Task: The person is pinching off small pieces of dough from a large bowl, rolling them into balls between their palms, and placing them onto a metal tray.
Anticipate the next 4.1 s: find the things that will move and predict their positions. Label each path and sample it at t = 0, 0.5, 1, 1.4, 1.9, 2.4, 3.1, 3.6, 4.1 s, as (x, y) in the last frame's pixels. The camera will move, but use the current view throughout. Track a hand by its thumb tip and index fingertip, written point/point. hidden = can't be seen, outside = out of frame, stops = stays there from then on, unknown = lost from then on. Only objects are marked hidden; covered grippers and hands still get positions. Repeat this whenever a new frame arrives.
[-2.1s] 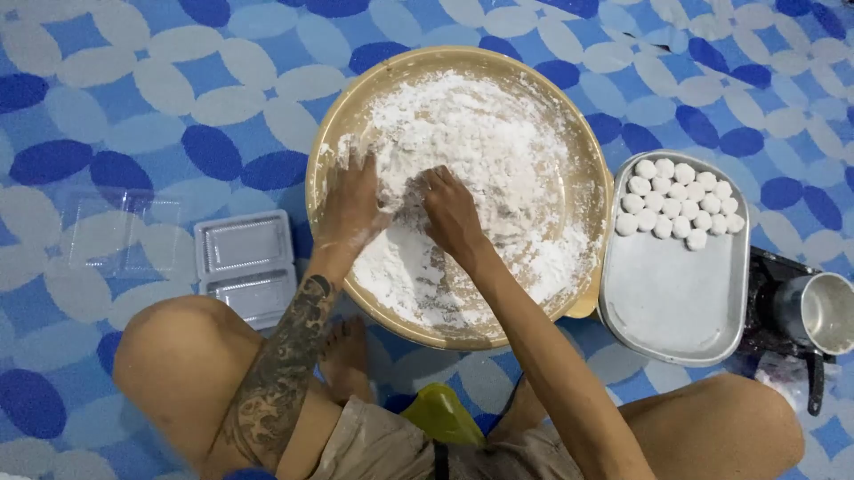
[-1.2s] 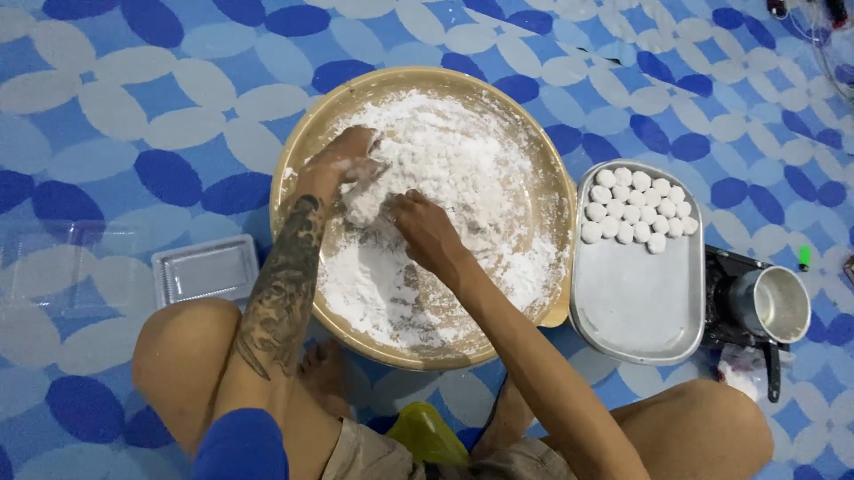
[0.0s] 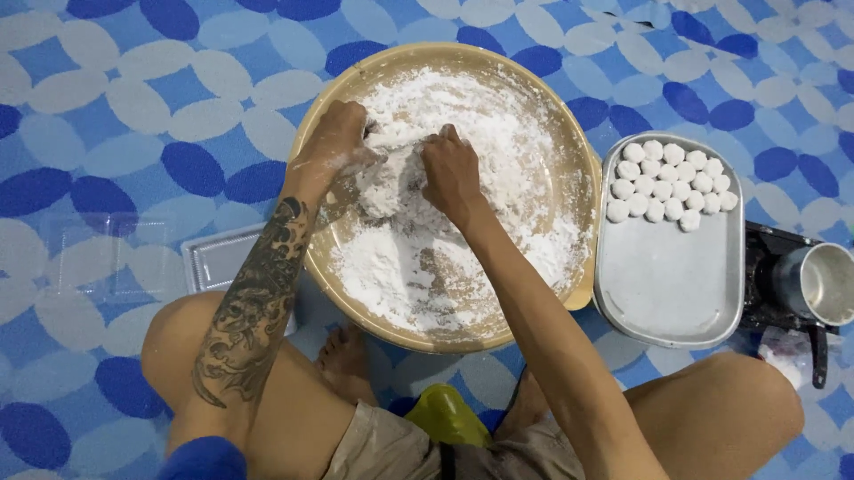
small white dough ball: hidden hidden (324, 162) (322, 191) (443, 230) (446, 248) (366, 207) (394, 208) (486, 252)
left hand: (374, 156)/(364, 137) (361, 156)/(343, 146) (343, 183)/(337, 172) (359, 199)/(339, 176) (412, 215)/(423, 211) (460, 269)/(449, 235) (399, 217)/(382, 176) (395, 204)/(394, 193) (439, 222)/(434, 197)
right hand: (436, 187)/(434, 169) (432, 188)/(432, 167) (431, 191)/(434, 169) (408, 209)/(415, 173) (477, 258)/(515, 216) (503, 263)/(510, 241) (483, 221)/(485, 203) (471, 225)/(484, 213) (483, 255)/(491, 233)

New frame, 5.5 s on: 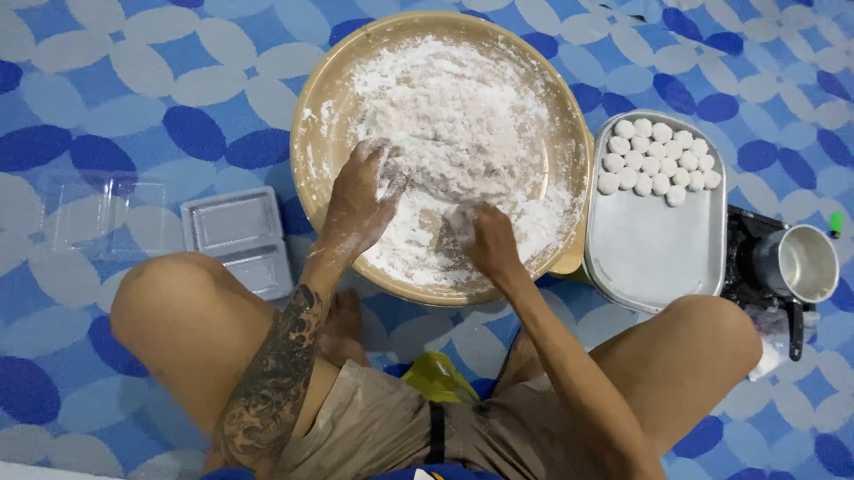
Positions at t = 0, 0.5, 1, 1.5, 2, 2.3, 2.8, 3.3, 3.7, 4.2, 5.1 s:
small white dough ball: (459, 223) (450, 219) (448, 236) (449, 233) (448, 234) (450, 232) (425, 231) (445, 229) (442, 245) (443, 231) (436, 226)
left hand: (405, 173)/(399, 153) (405, 182)/(398, 162) (406, 177)/(400, 155) (404, 182)/(400, 161) (404, 191)/(393, 165) (398, 187)/(389, 165) (393, 188)/(385, 164) (390, 190)/(380, 157) (397, 188)/(384, 155) (397, 195)/(385, 161) (392, 198)/(385, 167)
right hand: (463, 232)/(458, 220) (449, 222)/(444, 222) (454, 252)/(451, 243) (450, 240)/(447, 239) (448, 251)/(451, 231) (435, 235)/(438, 214) (433, 234)/(424, 234) (442, 245)/(443, 234) (454, 252)/(442, 245) (445, 239)/(441, 233) (430, 241)/(427, 224)

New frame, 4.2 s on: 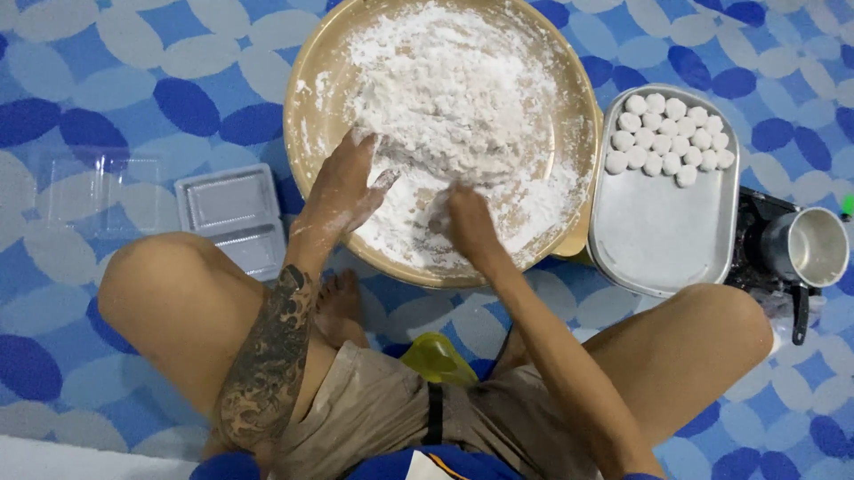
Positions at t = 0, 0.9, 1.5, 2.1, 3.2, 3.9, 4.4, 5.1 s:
small white dough ball: (443, 211) (436, 206) (429, 218) (443, 229) (451, 182) (454, 204) (387, 161) (447, 171)
left hand: (394, 173)/(382, 137) (390, 176)/(382, 143) (395, 186)/(387, 155) (393, 187)/(385, 155) (439, 204)/(441, 170) (458, 201)/(456, 189) (392, 166)/(387, 148) (439, 176)/(425, 157)
right hand: (445, 219)/(441, 213) (429, 222)/(427, 203) (427, 226)/(419, 221) (449, 237)/(445, 235) (474, 203)/(495, 184) (486, 212)/(491, 198) (500, 162)/(511, 153) (446, 209)/(469, 177)

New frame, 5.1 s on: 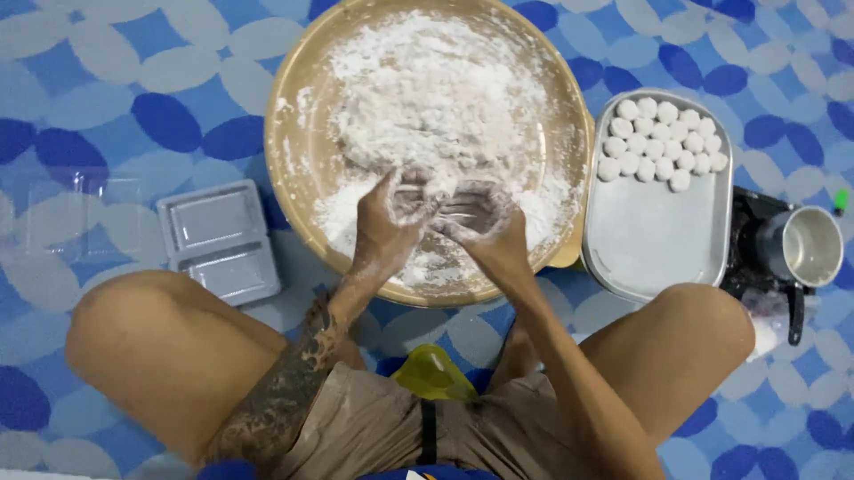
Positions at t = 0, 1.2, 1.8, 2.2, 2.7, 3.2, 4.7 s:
small white dough ball: (438, 191) (430, 229) (413, 210) (424, 215) (463, 198) (470, 205) (472, 210)
left hand: (429, 197)/(414, 176) (369, 192)/(366, 189) (371, 192)/(369, 188) (377, 195)/(378, 192) (445, 201)/(440, 185) (447, 207)/(446, 199) (447, 225)/(443, 197)
right hand: (437, 230)/(461, 196) (425, 233)/(427, 227) (418, 215)/(408, 212) (424, 226)/(419, 212) (464, 212)/(475, 192) (483, 227)/(501, 207) (484, 230)/(505, 209)

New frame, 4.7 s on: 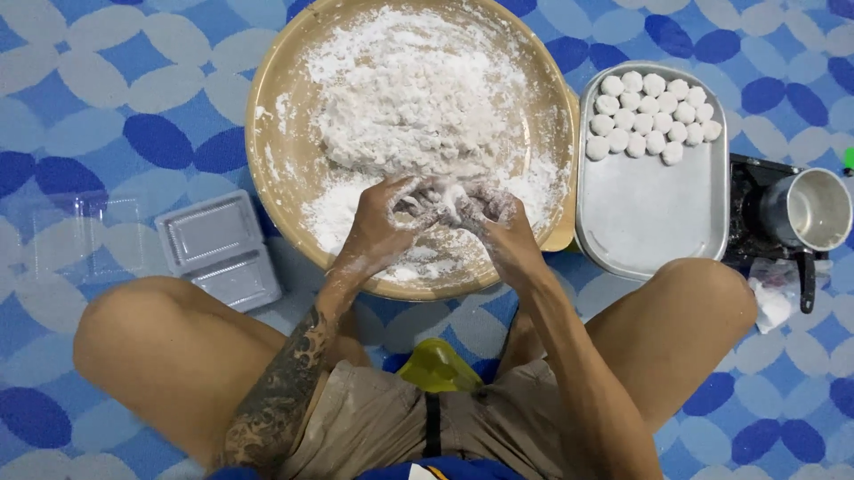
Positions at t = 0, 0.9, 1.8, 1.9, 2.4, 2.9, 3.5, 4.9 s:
left hand: (427, 218)/(421, 190) (429, 208)/(424, 195) (422, 222)/(417, 193) (439, 229)/(406, 176) (430, 216)/(423, 203) (430, 222)/(420, 189) (423, 229)/(415, 188) (426, 219)/(421, 182)
right hand: (467, 219)/(488, 197) (474, 216)/(478, 196) (474, 221)/(516, 185) (466, 222)/(515, 189) (468, 221)/(499, 199) (475, 221)/(517, 194) (467, 218)/(497, 197) (482, 229)/(511, 197)

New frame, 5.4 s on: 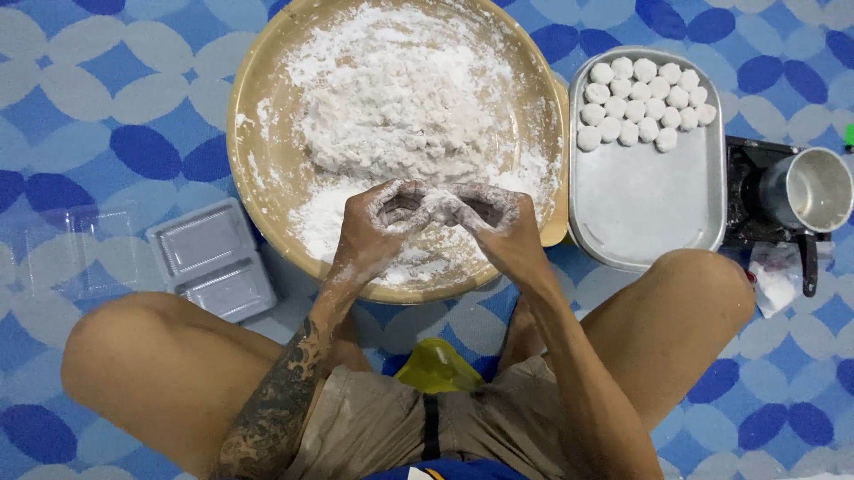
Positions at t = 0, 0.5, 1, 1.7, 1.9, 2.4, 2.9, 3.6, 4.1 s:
left hand: (417, 218)/(406, 189) (413, 215)/(403, 194) (411, 215)/(404, 192) (414, 213)/(407, 184) (417, 207)/(410, 180) (416, 205)/(406, 185) (439, 214)/(431, 199) (417, 218)/(405, 199) (411, 217)/(404, 195)
right hand: (475, 215)/(478, 197) (460, 218)/(491, 187) (456, 218)/(463, 196) (456, 210)/(506, 190) (459, 222)/(479, 188) (471, 219)/(493, 193) (469, 214)/(501, 199) (477, 225)/(506, 199) (458, 217)/(526, 194)

